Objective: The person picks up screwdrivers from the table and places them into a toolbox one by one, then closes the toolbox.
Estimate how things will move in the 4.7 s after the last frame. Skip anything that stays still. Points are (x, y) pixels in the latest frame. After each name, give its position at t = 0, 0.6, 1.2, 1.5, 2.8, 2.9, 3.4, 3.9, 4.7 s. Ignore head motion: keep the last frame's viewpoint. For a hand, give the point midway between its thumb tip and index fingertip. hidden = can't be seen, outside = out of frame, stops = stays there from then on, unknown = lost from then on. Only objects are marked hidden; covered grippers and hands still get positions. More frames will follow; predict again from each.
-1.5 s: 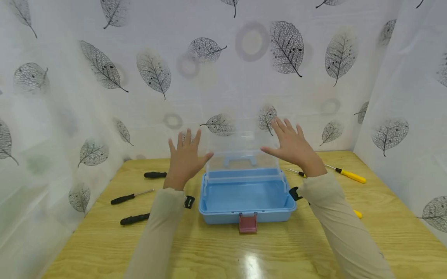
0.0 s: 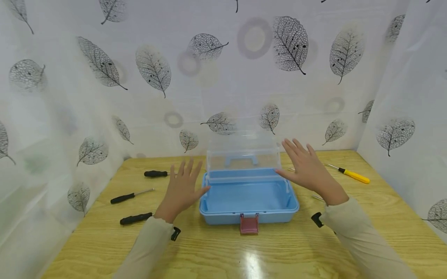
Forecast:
left hand: (205, 175) (206, 184) (209, 189) (209, 190) (210, 196) stops
right hand: (279, 156) (287, 160) (298, 162) (305, 163) (326, 172) (327, 175) (330, 183) (336, 189) (343, 204)

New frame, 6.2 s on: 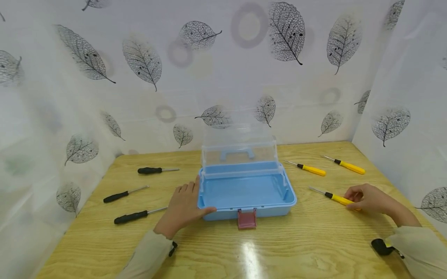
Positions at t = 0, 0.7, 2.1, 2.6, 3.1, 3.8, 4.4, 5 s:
yellow-handled screwdriver: (337, 198) (336, 198) (333, 188) (332, 180) (329, 172) (323, 162) (312, 155) (298, 152)
right hand: (345, 206) (344, 204) (342, 192) (342, 184) (339, 176) (333, 165) (320, 158) (307, 156)

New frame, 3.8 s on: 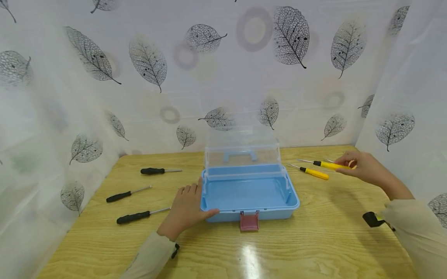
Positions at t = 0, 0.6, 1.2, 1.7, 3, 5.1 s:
yellow-handled screwdriver: (327, 165) (315, 158) (302, 155) (288, 156) (254, 155) (232, 162)
right hand: (336, 169) (324, 161) (310, 159) (295, 159) (260, 156) (239, 163)

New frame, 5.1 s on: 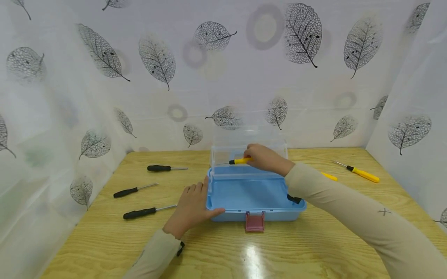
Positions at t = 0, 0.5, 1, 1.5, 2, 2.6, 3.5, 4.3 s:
right hand: (245, 162) (246, 164) (246, 165) (246, 165) (246, 164) (249, 161) (264, 152) (293, 151)

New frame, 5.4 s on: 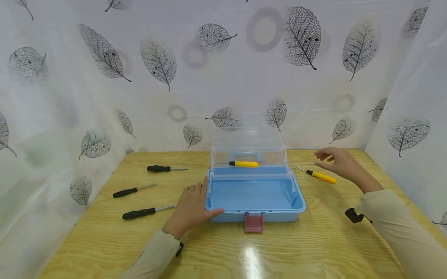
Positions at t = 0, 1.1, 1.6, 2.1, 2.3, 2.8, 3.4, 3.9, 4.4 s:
right hand: (315, 159) (321, 169) (321, 171) (322, 174) (322, 175) (322, 178) stops

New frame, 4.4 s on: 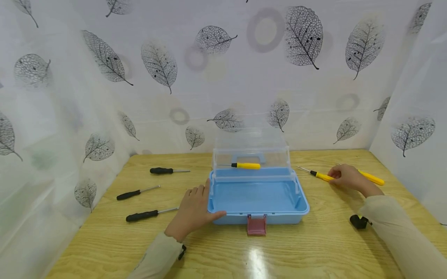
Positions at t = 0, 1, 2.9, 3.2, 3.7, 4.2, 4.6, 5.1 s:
yellow-handled screwdriver: (320, 175) (320, 175) (325, 158) (324, 155) (323, 152) (318, 153) (311, 155) (298, 158)
right hand: (329, 181) (330, 181) (334, 164) (334, 161) (333, 157) (328, 157) (321, 160) (308, 161)

